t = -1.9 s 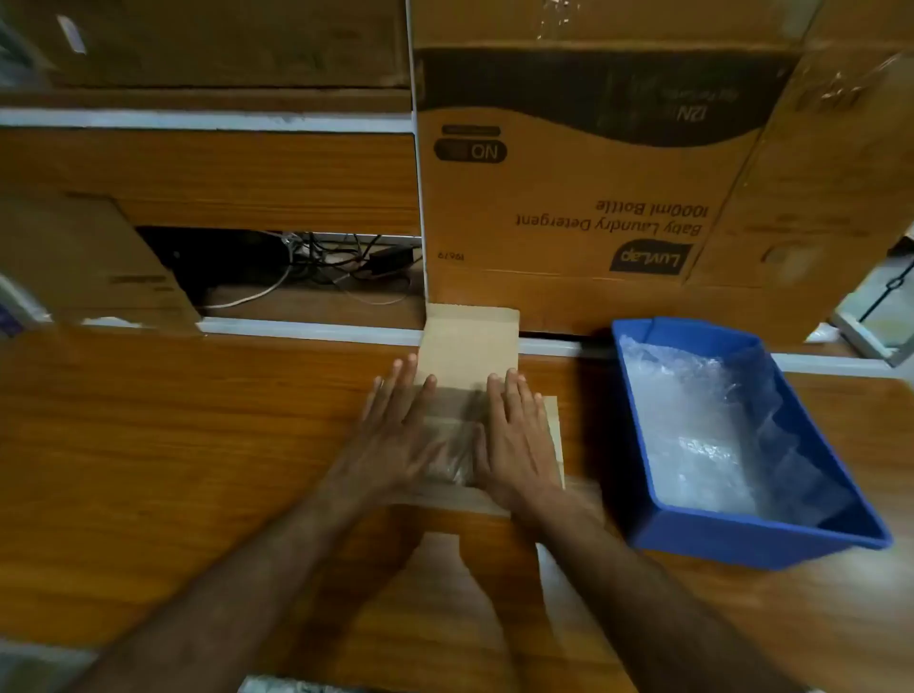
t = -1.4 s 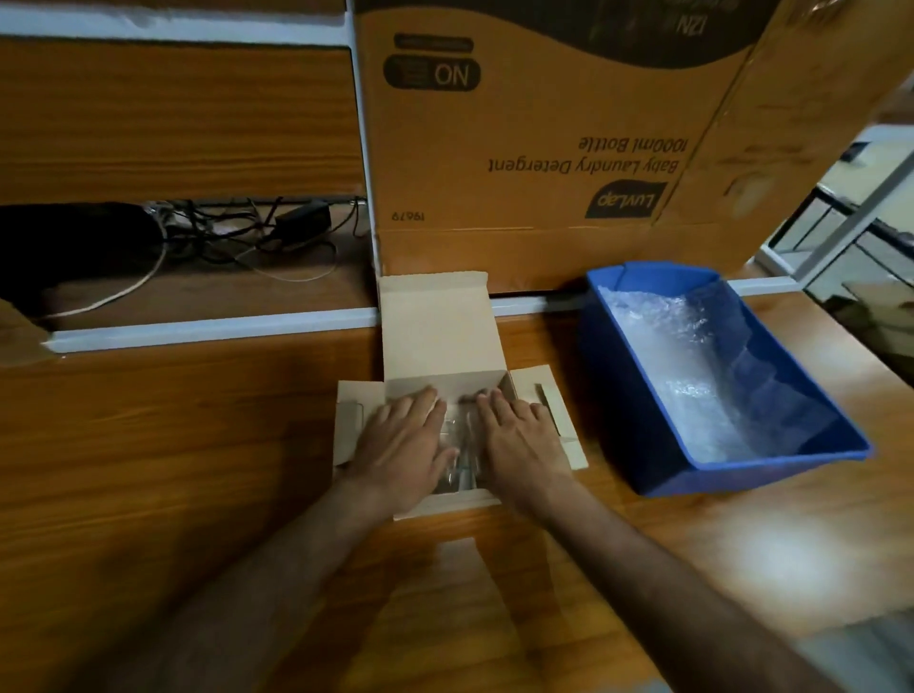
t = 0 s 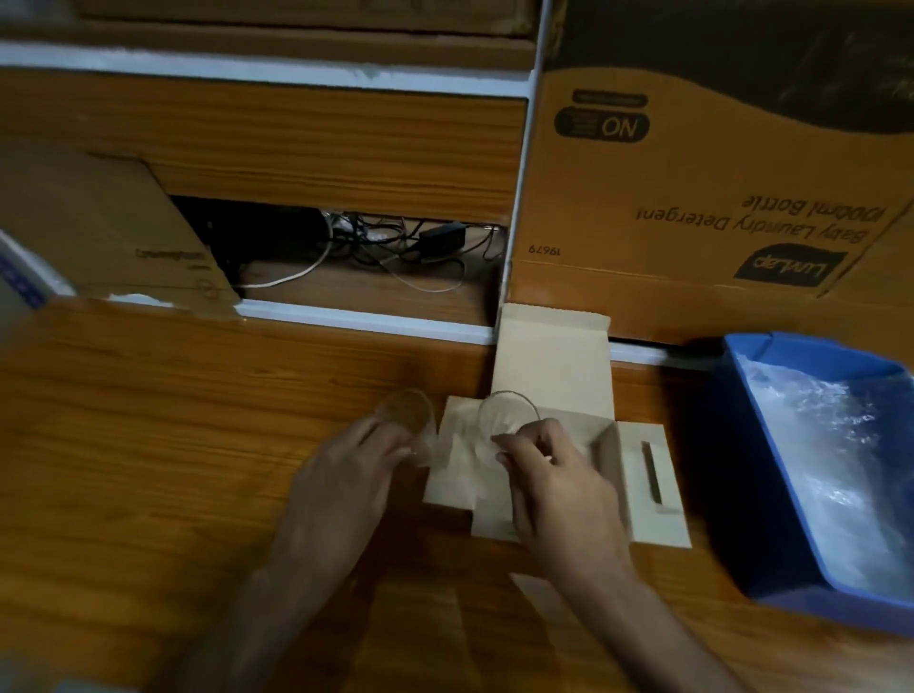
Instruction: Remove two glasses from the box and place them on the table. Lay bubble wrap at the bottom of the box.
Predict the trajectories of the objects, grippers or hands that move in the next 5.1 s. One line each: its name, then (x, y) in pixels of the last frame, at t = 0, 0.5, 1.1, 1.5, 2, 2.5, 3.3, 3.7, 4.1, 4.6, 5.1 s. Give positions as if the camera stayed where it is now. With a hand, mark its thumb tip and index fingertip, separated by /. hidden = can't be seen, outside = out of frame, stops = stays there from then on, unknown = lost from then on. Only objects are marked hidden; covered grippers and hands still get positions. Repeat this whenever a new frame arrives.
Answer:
clear stemmed glass: (407, 424) (298, 461) (298, 456) (292, 462) stops
clear stemmed glass: (504, 424) (357, 458) (363, 454) (359, 457) stops
bubble wrap sheet: (843, 472) (843, 472) (843, 472) (843, 472) (843, 472) (843, 472) (830, 466) (847, 475) (870, 465) (879, 472) (783, 372)
left hand: (404, 461)/(414, 449) (277, 484)/(281, 478) (279, 489)/(278, 462) (377, 459)/(371, 412) (582, 501)/(583, 435) (836, 519)/(815, 438) (850, 482)/(828, 425) (824, 463)/(831, 394) (812, 442)/(855, 389) (876, 533)/(849, 395) (722, 406)/(703, 339)
right hand: (494, 492)/(493, 443) (338, 489)/(337, 451) (348, 499)/(345, 460) (410, 485)/(433, 424) (666, 540)/(702, 480) (876, 515)/(891, 467) (824, 491)/(799, 478) outside outside/(909, 461) outside (893, 426)/(864, 401)

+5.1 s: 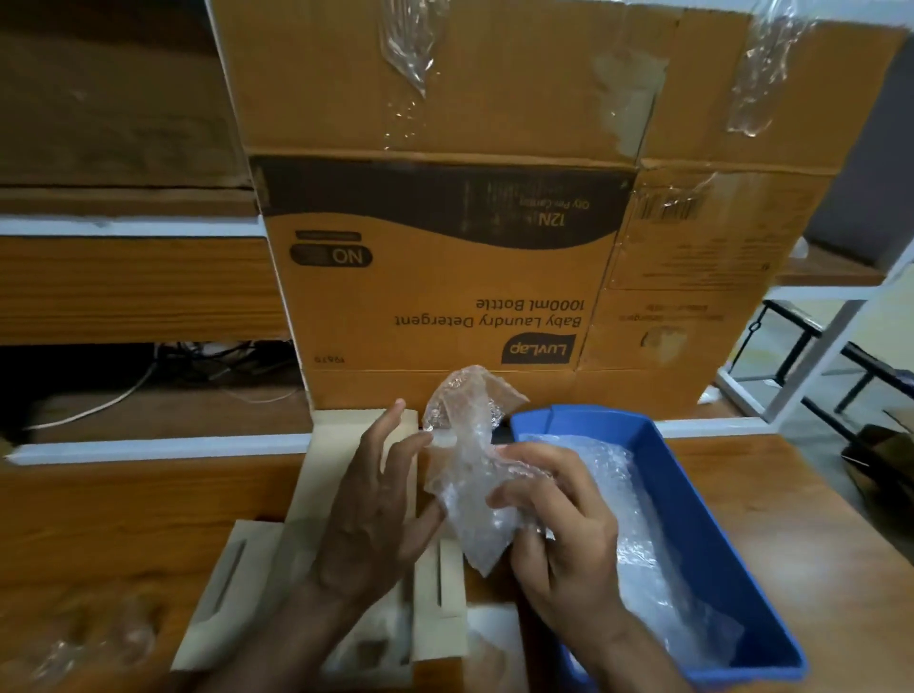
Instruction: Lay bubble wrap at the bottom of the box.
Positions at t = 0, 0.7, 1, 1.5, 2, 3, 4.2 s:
bubble wrap sheet: (476, 464) (333, 504) (353, 516) (336, 551) (351, 539) (356, 621) (365, 618)
left hand: (450, 501)/(431, 437) (276, 544)/(265, 529) (285, 552)/(271, 555) (280, 510)/(281, 500) (294, 559)/(273, 486) (226, 691)/(245, 659) outside
right hand: (533, 510)/(498, 493) (376, 558)/(400, 503) (404, 522)/(378, 479) (332, 580)/(354, 468) (356, 504)/(334, 502) (422, 624)/(398, 606) (455, 624)/(408, 605)

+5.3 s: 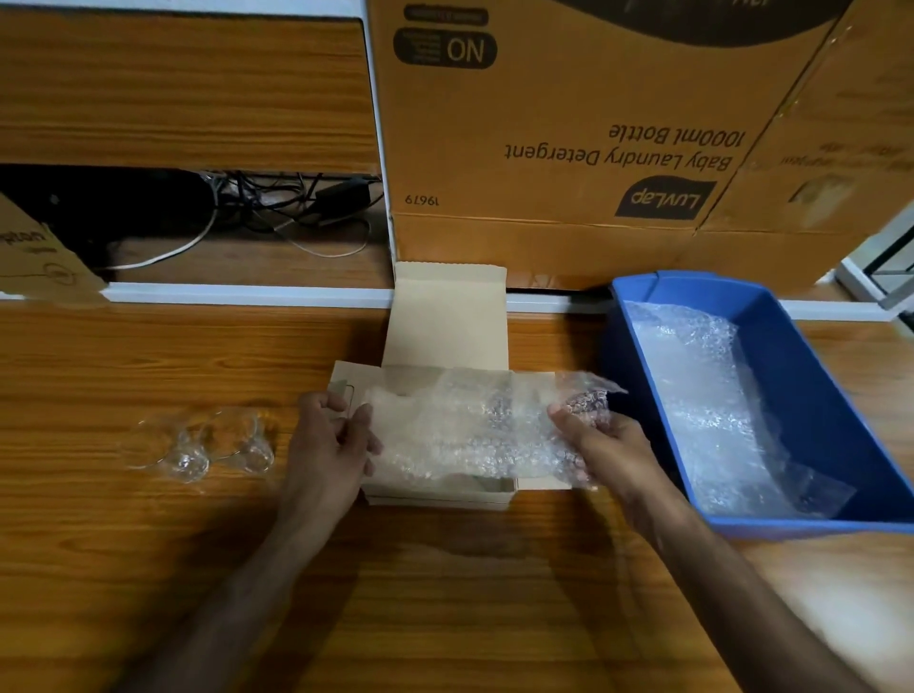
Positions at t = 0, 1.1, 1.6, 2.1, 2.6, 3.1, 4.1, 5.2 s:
bubble wrap sheet: (478, 426) (460, 365) (443, 426) (438, 424) (448, 437) (444, 424) (448, 437) (459, 452)
left hand: (362, 403)/(350, 401) (358, 335)/(345, 351) (373, 381)/(340, 349) (398, 405)/(402, 351) (396, 432)/(430, 394) (450, 484)/(445, 409) (403, 448)/(417, 409) (425, 472)/(441, 421)
right hand: (555, 402)/(553, 413) (562, 333)/(557, 348) (521, 376)/(535, 355) (501, 413)/(480, 365) (494, 434)/(496, 407) (446, 472)/(465, 405) (477, 468)/(472, 402) (502, 479)/(478, 413)

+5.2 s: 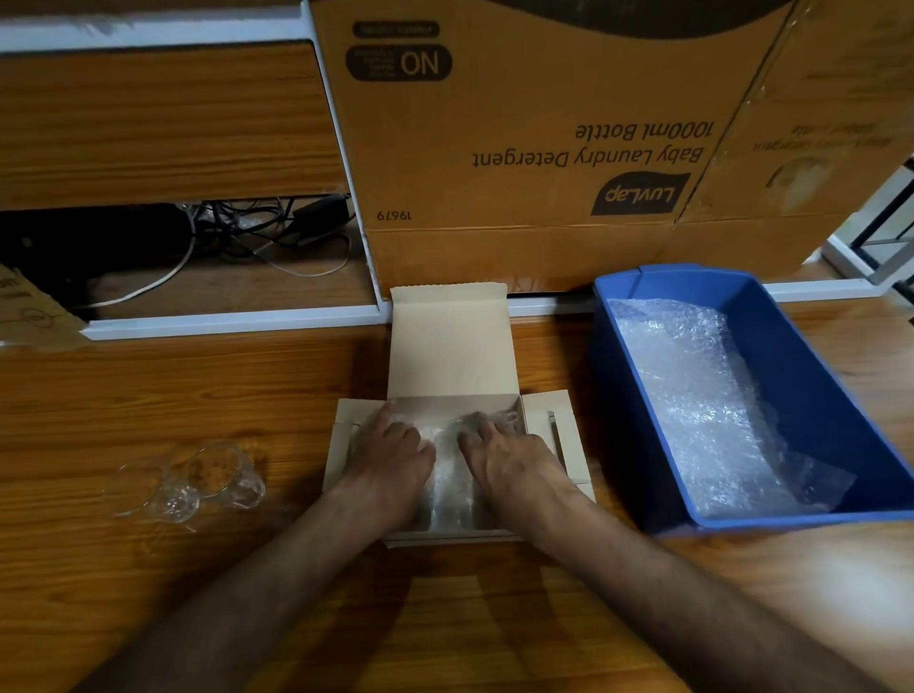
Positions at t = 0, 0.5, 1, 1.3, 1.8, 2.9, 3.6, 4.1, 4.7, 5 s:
bubble wrap sheet: (707, 410) (707, 410) (707, 410) (702, 398) (700, 400) (540, 357) (451, 437) (473, 419) (453, 460) (435, 463)
left hand: (419, 492)/(432, 437) (590, 428)/(581, 370) (678, 395)/(680, 346) (658, 382)/(675, 351) (692, 389)/(708, 349) (426, 373)/(484, 341) (406, 479)/(430, 445) (435, 443)/(431, 407) (417, 401)/(426, 384) (370, 414)/(385, 389)
right hand: (497, 493)/(468, 427) (643, 424)/(655, 355) (685, 474)/(682, 387) (678, 442)/(660, 415) (736, 414)/(709, 396) (607, 402)/(570, 357) (507, 465)/(465, 434) (526, 461)/(493, 411) (477, 437)/(480, 399) (481, 444)/(492, 406)

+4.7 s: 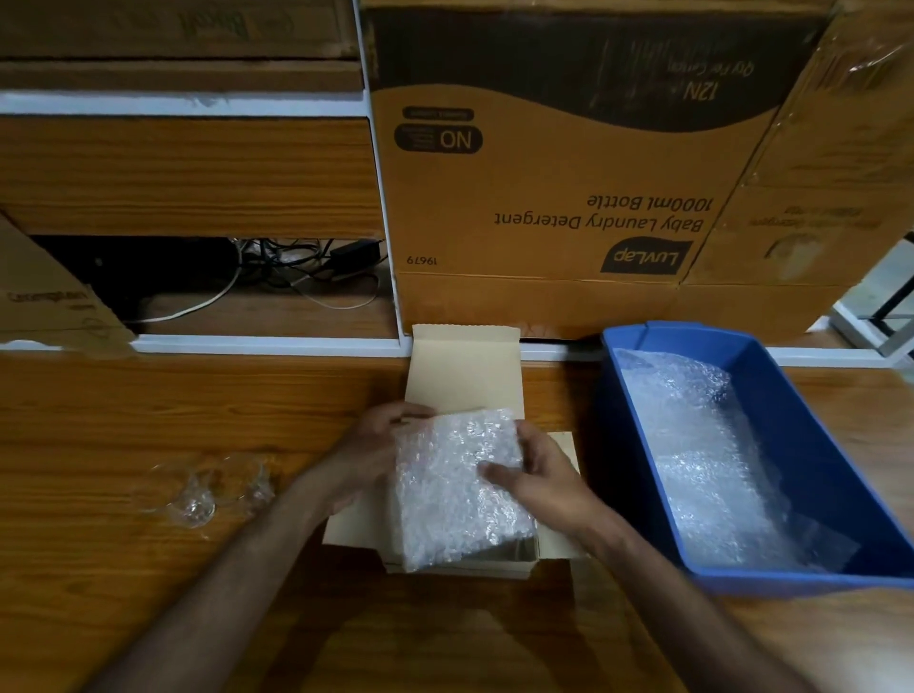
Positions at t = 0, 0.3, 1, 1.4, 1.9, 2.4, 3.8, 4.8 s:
bubble wrap sheet: (457, 486) (439, 489) (464, 502) (459, 497) (463, 502) (462, 515) stops
left hand: (428, 429)/(438, 414) (384, 438)/(399, 416) (443, 493)/(449, 471) (428, 544)/(459, 468) (435, 543)/(453, 477) (480, 468)/(478, 417) (664, 457)/(657, 408) (676, 443)/(687, 400)
right hand: (481, 467)/(486, 432) (485, 477)/(497, 441) (496, 519)/(486, 471) (481, 546)/(476, 465) (492, 529)/(476, 492) (509, 508)/(516, 434) (678, 545)/(669, 453) (727, 483)/(723, 461)

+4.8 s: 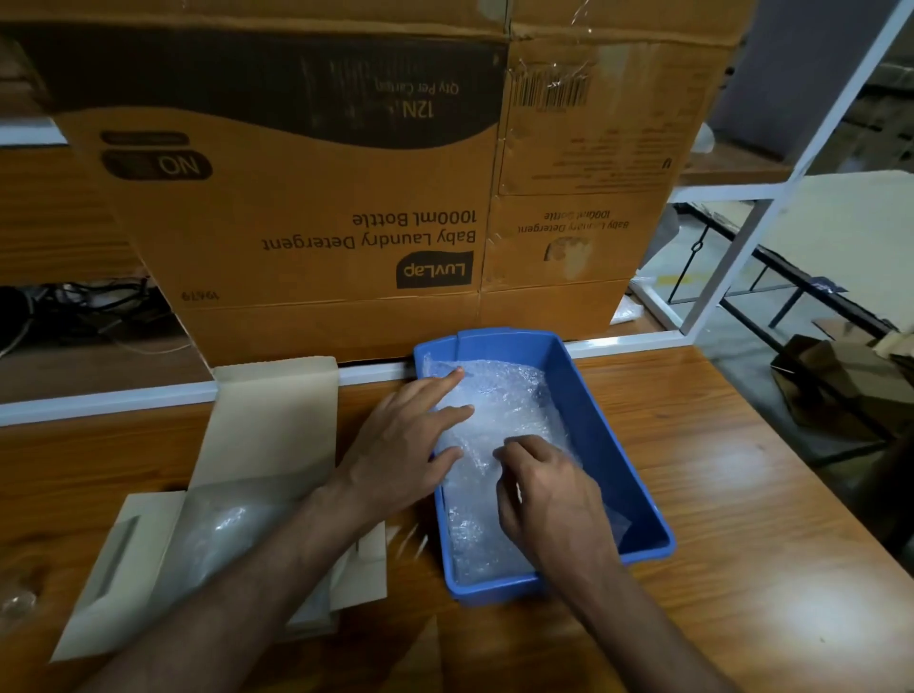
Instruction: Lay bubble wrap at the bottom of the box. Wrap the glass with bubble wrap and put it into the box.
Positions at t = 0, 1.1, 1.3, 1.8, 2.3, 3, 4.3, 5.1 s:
clear stemmed glass: (14, 593) (14, 593) (14, 593) (14, 593) (14, 593) (14, 593) (14, 593) (41, 573)
bubble wrap sheet: (500, 450) (193, 449) (163, 456) (152, 487) (147, 467) (198, 471) (29, 554) (1, 548)
left hand: (460, 453)/(470, 408) (119, 408)/(209, 402) (104, 410)/(187, 412) (96, 432)/(158, 427) (137, 468)/(125, 419) (190, 492)/(197, 456) (14, 559)/(1, 548) outside
right hand: (506, 485)/(501, 464) (244, 493)/(206, 459) (202, 525)/(163, 484) (167, 503)/(201, 411) (122, 504)/(178, 434) (217, 480)/(220, 475) (35, 560)/(11, 525) (25, 563)/outside

